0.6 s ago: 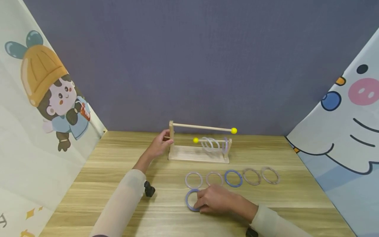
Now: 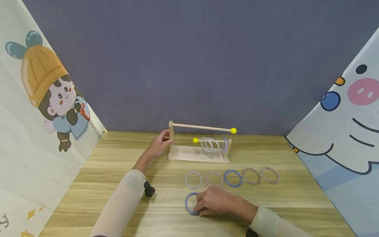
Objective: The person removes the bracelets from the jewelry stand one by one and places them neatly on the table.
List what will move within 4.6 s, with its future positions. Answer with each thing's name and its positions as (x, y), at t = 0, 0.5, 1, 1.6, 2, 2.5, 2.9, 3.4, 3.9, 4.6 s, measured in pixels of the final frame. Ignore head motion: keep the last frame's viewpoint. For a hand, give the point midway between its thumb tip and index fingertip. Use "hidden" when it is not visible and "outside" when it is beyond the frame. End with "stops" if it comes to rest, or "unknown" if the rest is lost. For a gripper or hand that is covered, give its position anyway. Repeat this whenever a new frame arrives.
right hand: (199, 217) (199, 218) (198, 218) (199, 190) (204, 171) (212, 153) (214, 149) (211, 148) (209, 147) (206, 147)

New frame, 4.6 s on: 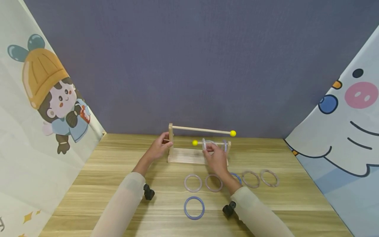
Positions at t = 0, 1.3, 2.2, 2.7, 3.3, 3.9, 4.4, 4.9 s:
white bracelet: (205, 146) (193, 146) (194, 151) (196, 159) (201, 171) (205, 185) (211, 195) (214, 203)
right hand: (205, 149) (194, 150) (195, 156) (197, 164) (200, 178) (206, 193) (213, 205) (215, 214)

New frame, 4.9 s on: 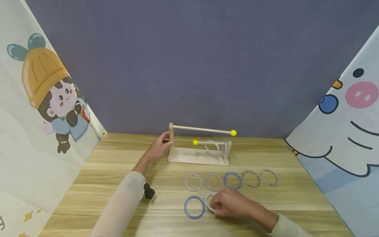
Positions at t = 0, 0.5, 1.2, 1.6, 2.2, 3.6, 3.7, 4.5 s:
right hand: (216, 214) (219, 217) (219, 219) (217, 216) (215, 187) (218, 151) stops

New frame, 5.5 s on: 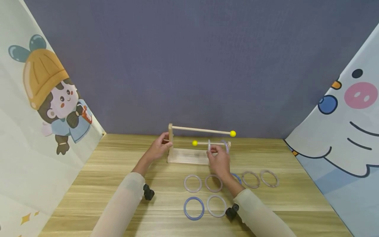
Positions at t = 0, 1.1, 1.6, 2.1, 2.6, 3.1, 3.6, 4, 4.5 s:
white bracelet: (209, 148) (202, 146) (196, 146) (193, 147) (193, 150) (194, 156) (197, 163) (202, 167) (210, 171)
right hand: (210, 151) (202, 150) (196, 149) (194, 150) (195, 155) (196, 162) (199, 168) (202, 174) (211, 179)

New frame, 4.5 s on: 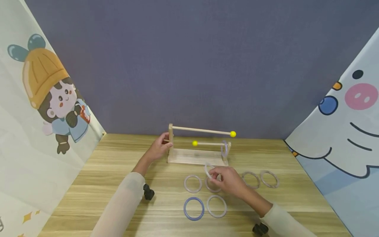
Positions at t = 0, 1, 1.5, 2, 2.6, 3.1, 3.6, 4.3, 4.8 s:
white bracelet: (210, 172) (222, 189) (227, 193) (232, 199) (237, 203) stops
right hand: (211, 180) (223, 198) (230, 204) (235, 209) (240, 214) (241, 216) (239, 212) (233, 180) (231, 164)

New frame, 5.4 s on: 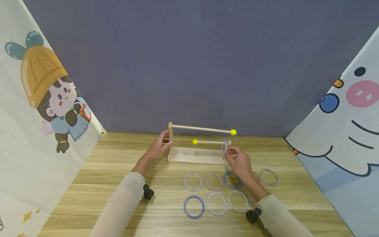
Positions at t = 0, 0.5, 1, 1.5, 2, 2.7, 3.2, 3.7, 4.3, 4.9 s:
lavender bracelet: (225, 147) (224, 147) (225, 147) (222, 148) (217, 146) (211, 146) (205, 146) (200, 144) (196, 144) (193, 145)
right hand: (229, 153) (225, 152) (225, 151) (223, 150) (218, 149) (211, 149) (206, 149) (200, 148) (196, 148) (194, 149)

